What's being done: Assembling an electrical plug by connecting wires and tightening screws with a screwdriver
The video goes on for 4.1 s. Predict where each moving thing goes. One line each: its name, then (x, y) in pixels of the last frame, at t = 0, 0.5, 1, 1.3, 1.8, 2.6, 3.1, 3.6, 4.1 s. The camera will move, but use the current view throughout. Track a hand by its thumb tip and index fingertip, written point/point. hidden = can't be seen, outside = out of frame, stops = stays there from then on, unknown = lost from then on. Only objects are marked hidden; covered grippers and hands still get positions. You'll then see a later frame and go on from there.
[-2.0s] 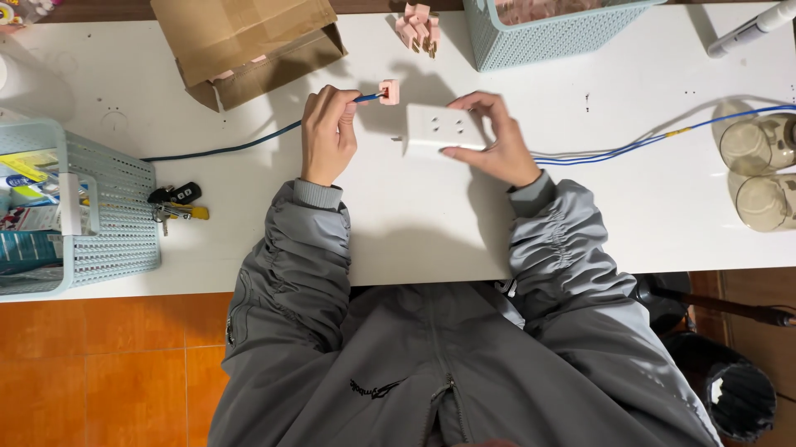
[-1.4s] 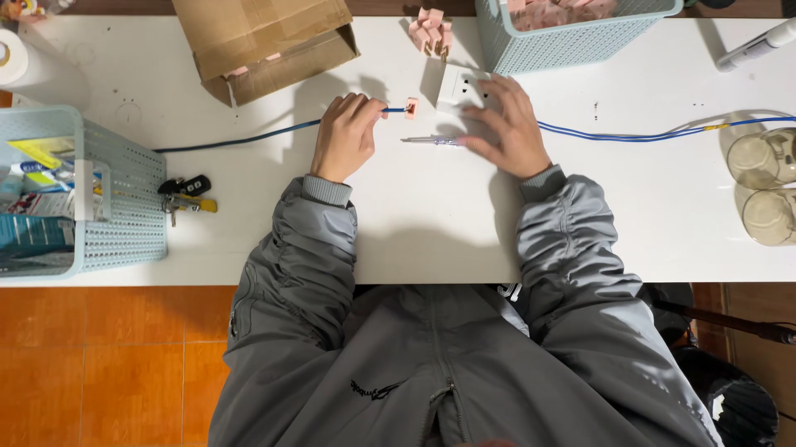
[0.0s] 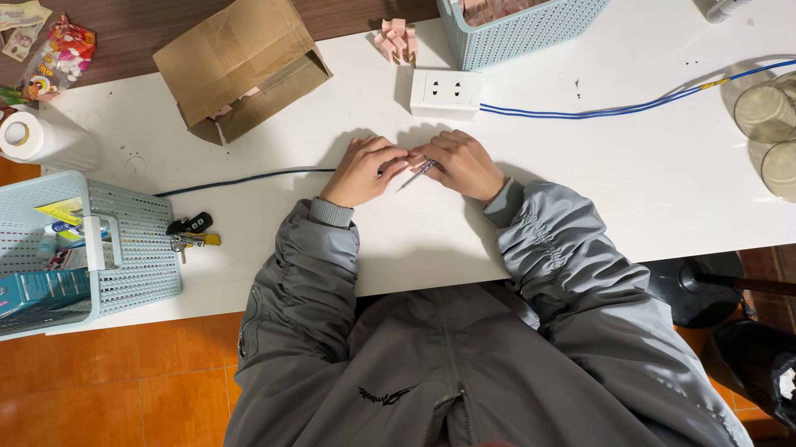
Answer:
clear-handled screwdriver: (418, 174) (432, 128) (419, 132) (410, 135) (398, 134) (392, 151) (407, 158) (415, 156) (413, 165)
dark blue cable: (274, 174) (274, 174) (290, 181) (287, 181) (286, 180) (277, 183) stops
left hand: (406, 163)/(407, 156) (415, 174)/(412, 163) (414, 165)/(408, 158) (415, 164)/(409, 158) (419, 169)/(405, 158) (417, 169)/(407, 160) (422, 173)/(409, 156) stops
right hand: (418, 170)/(416, 154) (438, 130)/(446, 118) (441, 138)/(442, 118) (429, 147)/(440, 128) (425, 138)/(417, 124) (413, 151)/(411, 134) (412, 153)/(406, 131) (417, 152)/(409, 132) (416, 158)/(410, 142)

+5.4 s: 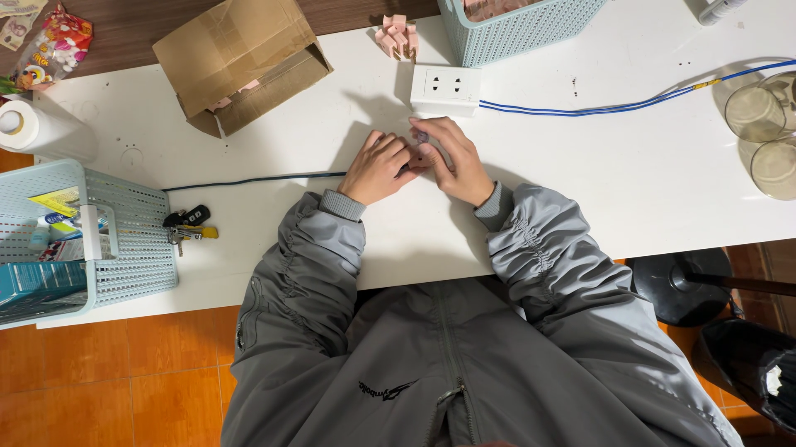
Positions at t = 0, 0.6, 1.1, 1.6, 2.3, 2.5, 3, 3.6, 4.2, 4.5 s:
clear-handled screwdriver: (422, 140) (420, 146) (420, 144) (422, 142) (421, 147) (421, 144) (464, 113) (465, 127) (455, 160) (477, 122)
pink plug body with prongs: (418, 161) (415, 164) (416, 162) (418, 159) (416, 162) (416, 165) (422, 152) (416, 151) (360, 119) (369, 130)
pink plug cover: (418, 160) hidden hidden (418, 158) (419, 155) (419, 154) (420, 152) (415, 151) (359, 119) (368, 130)
dark blue cable: (280, 178) (280, 177) (279, 178) (282, 177) (283, 177) (281, 177) (279, 174) (269, 168) (251, 167) (251, 169)
left hand: (421, 169)/(411, 157) (423, 169)/(410, 157) (421, 170)/(410, 158) (420, 170)/(410, 158) (422, 170)/(412, 158) (423, 170)/(412, 157) (420, 160)/(419, 148) (406, 139)/(412, 128) (343, 110)/(343, 95) (356, 117)/(359, 102)
right hand: (419, 147)/(412, 123) (414, 152)/(410, 130) (417, 149)/(409, 128) (423, 148)/(413, 126) (418, 150)/(410, 132) (417, 150)/(408, 127) (462, 116)/(459, 89) (445, 121)/(444, 95) (424, 159)/(416, 152) (446, 123)/(456, 95)

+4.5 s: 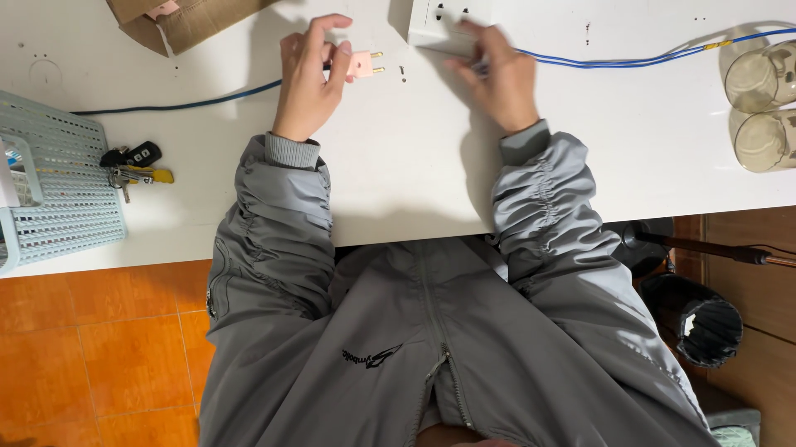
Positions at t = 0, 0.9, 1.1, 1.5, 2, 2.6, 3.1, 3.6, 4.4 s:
clear-handled screwdriver: (483, 67) (444, 112) (441, 113) (471, 93) (465, 77) (445, 79) (438, 81) (433, 86) (431, 89)
pink plug body with prongs: (361, 65) (410, 113) stops
pink plug cover: (359, 65) (408, 113) (406, 115) (435, 84) (438, 83) hidden hidden hidden hidden
dark blue cable: (214, 102) (239, 112) (240, 114) (241, 114) (242, 113) (242, 114) (250, 114) (246, 113) (234, 113)
left hand: (346, 46)/(350, 27) (398, 102)/(407, 81) (396, 127)/(408, 91) (407, 129)/(408, 85) (412, 124)/(413, 106) (414, 123)/(413, 113) (413, 121)/(405, 112) (412, 120)/(406, 109) (412, 121)/(400, 112)
right hand: (448, 64)/(463, 31) (408, 128)/(411, 102) (410, 131)/(412, 104) (435, 102)/(439, 72) (438, 94)/(449, 39) (445, 74)/(454, 42) (446, 82)/(445, 57) (437, 88)/(439, 60) (418, 93)/(430, 70)

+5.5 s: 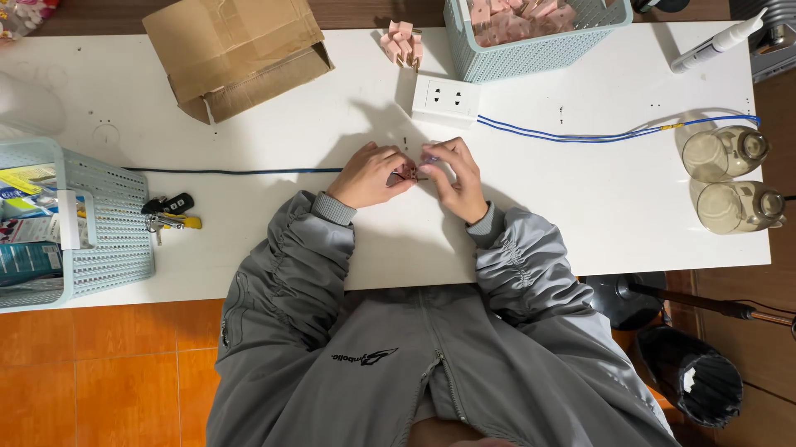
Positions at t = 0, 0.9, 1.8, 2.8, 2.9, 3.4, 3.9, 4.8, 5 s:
clear-handled screwdriver: (429, 160) (452, 157) (445, 164) stops
left hand: (414, 180)/(402, 174) (380, 152)/(381, 144) (404, 183)/(402, 172) (405, 180)/(398, 176) (404, 179)/(398, 175) (405, 178)/(398, 176) (405, 178)/(398, 176) stops
right hand: (425, 167)/(425, 145) (427, 155)/(428, 149) (412, 172)/(414, 166) stops

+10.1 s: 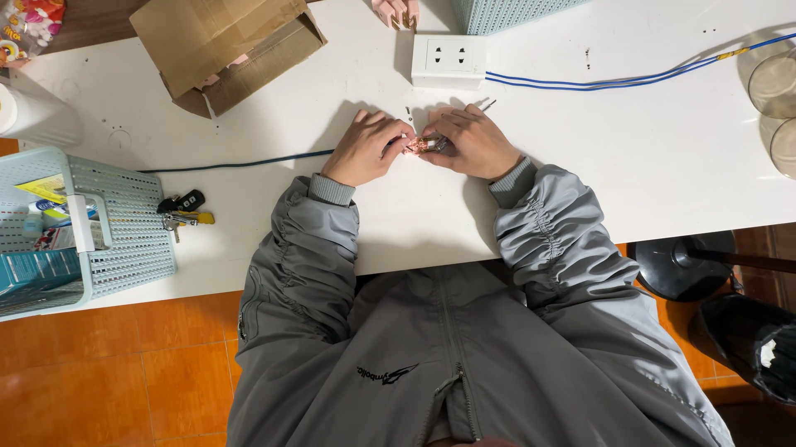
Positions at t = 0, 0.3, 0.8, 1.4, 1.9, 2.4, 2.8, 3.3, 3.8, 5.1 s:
clear-handled screwdriver: (453, 132) (455, 130) (462, 115) (465, 92) (446, 108) (447, 108) (442, 112) (441, 114) (440, 117) (432, 124)
left hand: (409, 140)/(410, 136) (394, 139)/(398, 132) (381, 133)/(381, 109) (426, 154)/(422, 136) (427, 153)/(417, 142) stops
right hand: (421, 155)/(426, 133) (424, 156)/(428, 135) (445, 127)/(435, 103) (452, 98)/(456, 77) (452, 109)/(449, 78) (450, 111)/(450, 83) (448, 115)/(447, 95) (447, 115)/(445, 92) (445, 117)/(444, 92) (424, 132)/(422, 113)

